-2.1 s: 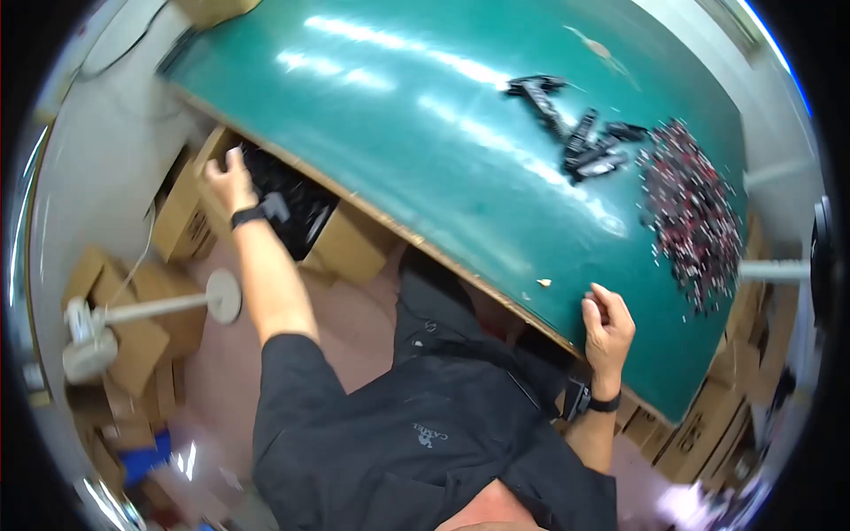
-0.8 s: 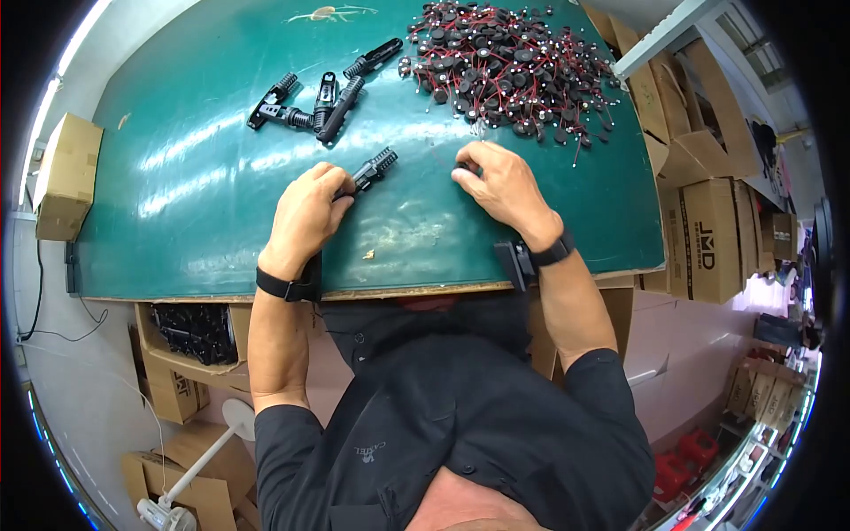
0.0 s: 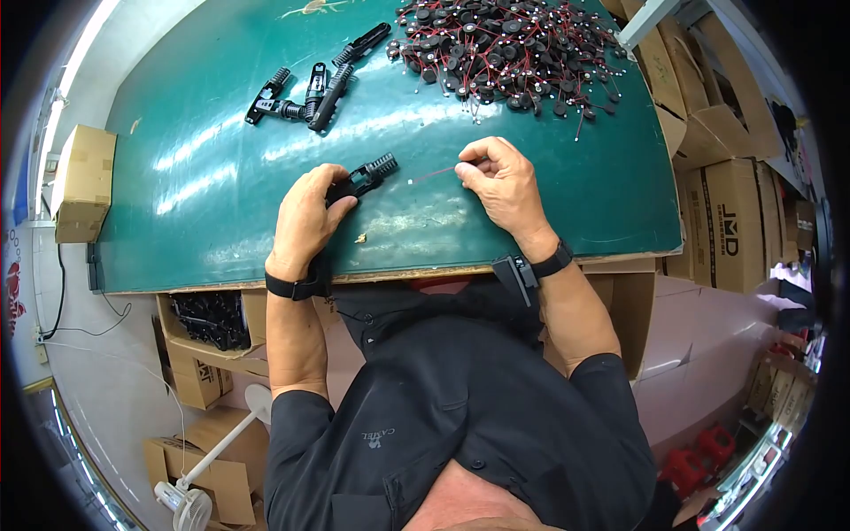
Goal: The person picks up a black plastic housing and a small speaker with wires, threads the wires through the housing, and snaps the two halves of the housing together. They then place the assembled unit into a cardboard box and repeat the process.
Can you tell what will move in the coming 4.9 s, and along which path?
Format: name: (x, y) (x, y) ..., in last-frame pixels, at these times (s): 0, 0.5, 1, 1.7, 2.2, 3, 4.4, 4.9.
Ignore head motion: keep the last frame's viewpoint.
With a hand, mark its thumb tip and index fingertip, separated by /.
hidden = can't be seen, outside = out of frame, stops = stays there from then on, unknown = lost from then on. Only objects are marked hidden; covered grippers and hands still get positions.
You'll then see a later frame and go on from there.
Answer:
black plastic housing: (361, 179) (364, 188) (365, 189) (371, 201) (376, 209) (363, 237) (384, 222) (395, 225)
small round speaker with red wires: (473, 163) (471, 164) (471, 164) (476, 148) (458, 156) (413, 237) (427, 206) (433, 215)
left hand: (349, 201)/(342, 175) (352, 210)/(349, 180) (350, 210)/(349, 180) (362, 225)/(358, 195) (368, 234)/(362, 203) (372, 243)/(357, 216) (373, 244)/(367, 211) (375, 245)/(374, 213)
right hand: (460, 170)/(460, 157) (466, 166)/(463, 158) (465, 170)/(472, 158) (468, 160)/(472, 140) (450, 160)/(460, 143) (410, 245)/(419, 245) (427, 218)/(427, 191) (437, 224)/(432, 206)

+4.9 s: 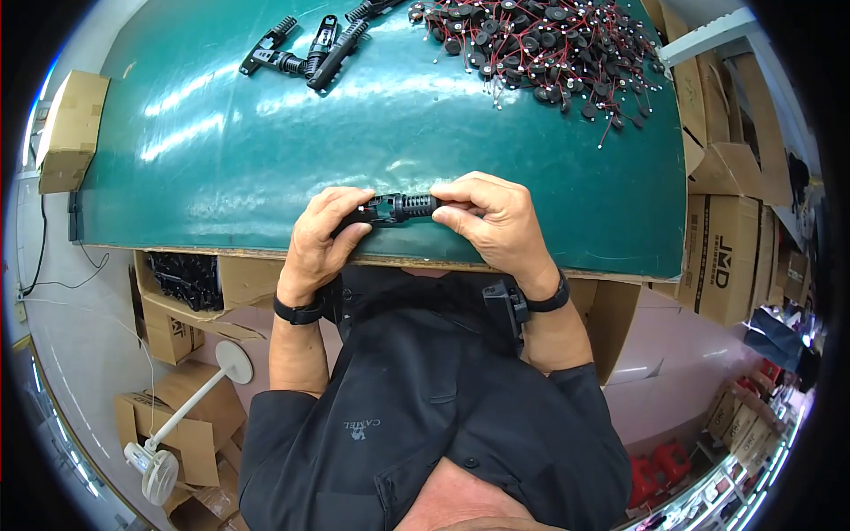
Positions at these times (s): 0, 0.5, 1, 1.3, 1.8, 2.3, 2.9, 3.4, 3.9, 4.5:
black plastic housing: (390, 208) (319, 172) (341, 143) (235, 204) (149, 264) hidden hidden hidden hidden hidden
black plastic housing: (337, 56) (337, 56) (337, 56) (337, 56) (337, 56) (337, 58) (319, 135) (324, 140) (329, 145) (332, 148)
small round speaker with red wires: (436, 204) (362, 163) (365, 150) (273, 178) hidden hidden hidden hidden hidden hidden
small round speaker with red wires: hidden hidden hidden hidden hidden hidden hidden (450, 52) (471, 134) (443, 154)
left hand: (365, 226)/(370, 193) (309, 192)/(309, 158) (338, 156)/(348, 129) (236, 217)/(225, 199) (155, 266)/(150, 273) (154, 221)/(143, 213) (299, 164)/(296, 121) unknown
right hand: (438, 215)/(436, 195) (438, 206)/(443, 172) (441, 207)/(443, 180) (443, 207)/(441, 181) (412, 198)/(407, 176) (344, 65)/(329, 40) (370, 112)/(359, 96) (452, 58)/(458, 51) (465, 141)/(462, 118) (441, 161)/(432, 146)

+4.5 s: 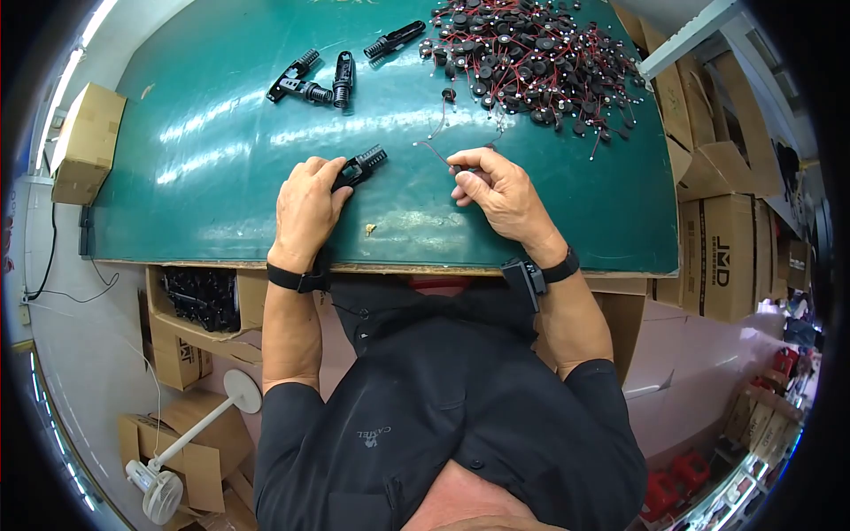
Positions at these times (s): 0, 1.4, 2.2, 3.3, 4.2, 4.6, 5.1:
black plastic housing: (355, 170) (353, 209) (383, 214) (392, 221) (387, 216) (331, 177) (343, 171)
small round speaker with red wires: (458, 170) (412, 231) (430, 207) (429, 216) (437, 207) (371, 173) (379, 168)
left hand: (342, 196)/(342, 161) (360, 217)/(353, 187) (376, 229)/(378, 196) (377, 234)/(385, 200) (381, 232)/(387, 197) (334, 186)/(342, 159) (352, 174)/(357, 153)
right hand: (456, 175)/(448, 163) (405, 242)/(403, 221) (414, 213)/(427, 197) (427, 225)/(429, 205) (434, 214)/(437, 189) (445, 223)/(448, 197) (444, 230)/(446, 203)

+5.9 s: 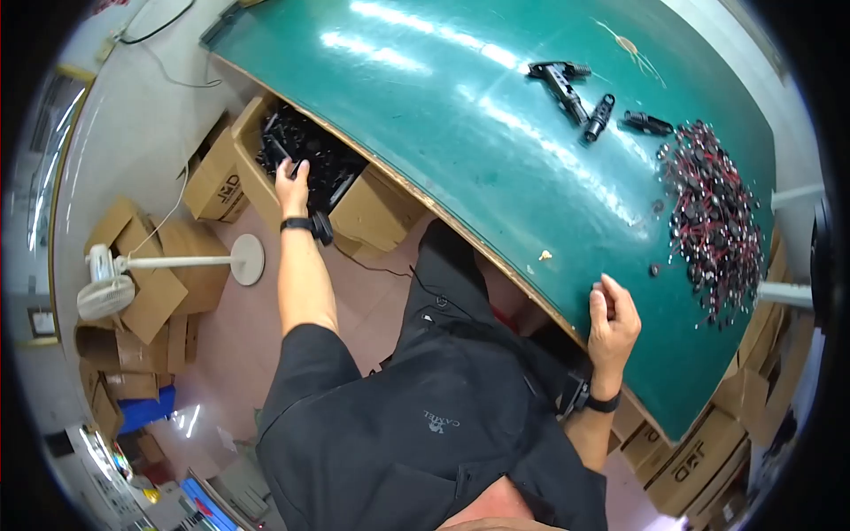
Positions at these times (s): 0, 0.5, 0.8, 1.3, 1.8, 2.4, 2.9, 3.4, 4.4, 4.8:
black plastic housing: (600, 117) (600, 117) (600, 117) (604, 177) (599, 197) (583, 225) (551, 219) (550, 232) (551, 241) (554, 247)
small round speaker with red wires: (653, 269) (653, 269) (658, 265) (651, 304) (649, 298) (655, 300) (646, 310) (633, 325) (621, 306) (616, 300)
left hand: (296, 162)/(284, 162) (423, 101)/(422, 79) (601, 134)/(608, 107) (605, 206)/(601, 186) (594, 199)/(622, 199) (576, 242)/(597, 221) (551, 241)/(567, 211) (556, 252)/(571, 222) (556, 255)/(574, 231) (555, 257)/(577, 235)
right hand: (597, 293)/(603, 278) (666, 263)/(677, 258) (653, 268)/(661, 259) (646, 304)/(651, 294) (644, 299)/(657, 300) (647, 300)/(655, 292) (634, 309)/(654, 301) (616, 327)/(639, 322) (604, 313)/(629, 307) (603, 304)/(626, 295)

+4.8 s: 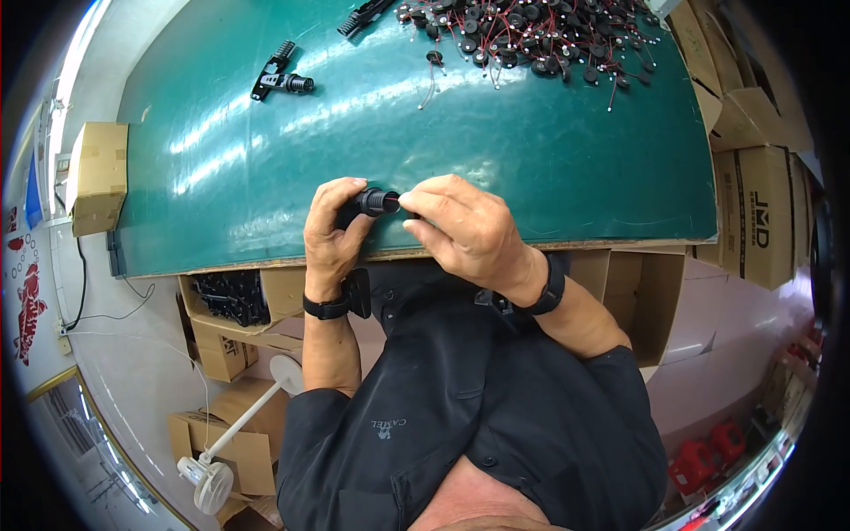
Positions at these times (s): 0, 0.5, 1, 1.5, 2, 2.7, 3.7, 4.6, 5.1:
black plastic housing: (369, 203) (389, 204) (395, 207) (395, 207) (335, 190) (336, 168) hidden hidden hidden
black plastic housing: (287, 82) (287, 82) (287, 82) (287, 82) (287, 82) (287, 82) (287, 82) (395, 170) (394, 178)
small round speaker with red wires: (412, 208) (428, 195) (432, 196) (432, 195) (375, 171) (360, 167) hidden hidden hidden
left hand: (373, 212)/(359, 183) (382, 222)/(376, 186) (386, 226)/(385, 189) (385, 227)/(385, 190) (338, 213)/(338, 174) (326, 181)/(331, 157) (252, 107)/(240, 78) (376, 187)/(387, 148) (367, 187)/(374, 156)
right hand: (415, 221)/(408, 198) (426, 209)/(425, 184) (430, 210)/(431, 187) (435, 205)/(429, 186) (442, 198)/(439, 173) (442, 208)/(438, 185) (401, 198)/(395, 181) (412, 174)/(409, 148) (407, 172)/(403, 152)

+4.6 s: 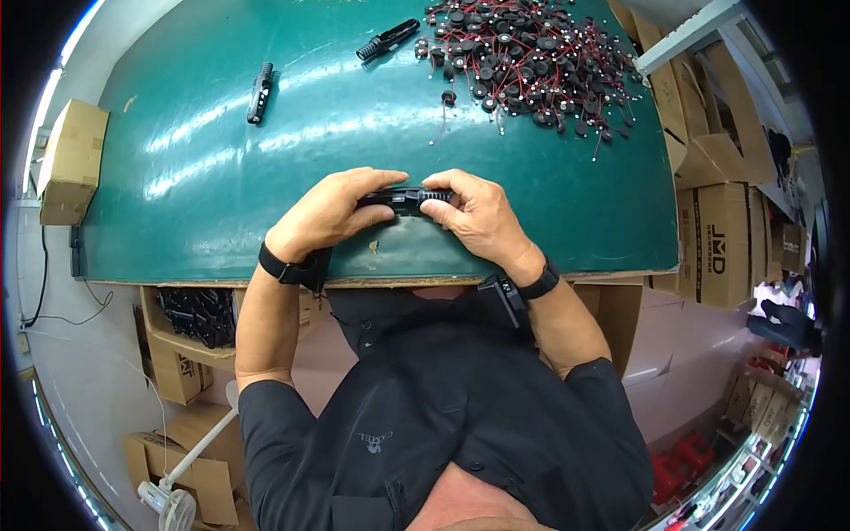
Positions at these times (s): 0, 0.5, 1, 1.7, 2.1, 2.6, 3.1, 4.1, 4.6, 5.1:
black plastic housing: (402, 200) (399, 208) (391, 200) (388, 196) (389, 195) (367, 192) (345, 212) (359, 224) (389, 229) (395, 229)
small round speaker with red wires: (449, 98) (449, 98) (450, 108) (480, 169) (482, 181) (492, 182) (485, 228) (443, 232) (449, 225) (451, 222)
left hand: (390, 215)/(404, 179) (380, 215)/(391, 185) (372, 210)/(375, 176) (379, 219)/(383, 180) (383, 217)/(389, 180) (368, 215)/(371, 181) (358, 228)/(356, 194) (365, 236)/(368, 203) (386, 245)/(389, 211) (387, 247)/(395, 213)
right hand: (426, 206)/(425, 181) (422, 205)/(419, 184) (452, 112)/(453, 99) (476, 180)/(484, 165) (478, 187)/(483, 175) (485, 193)/(485, 176) (479, 234)/(490, 213) (447, 245)/(448, 226) (446, 240)/(449, 214) (448, 236)/(449, 213)

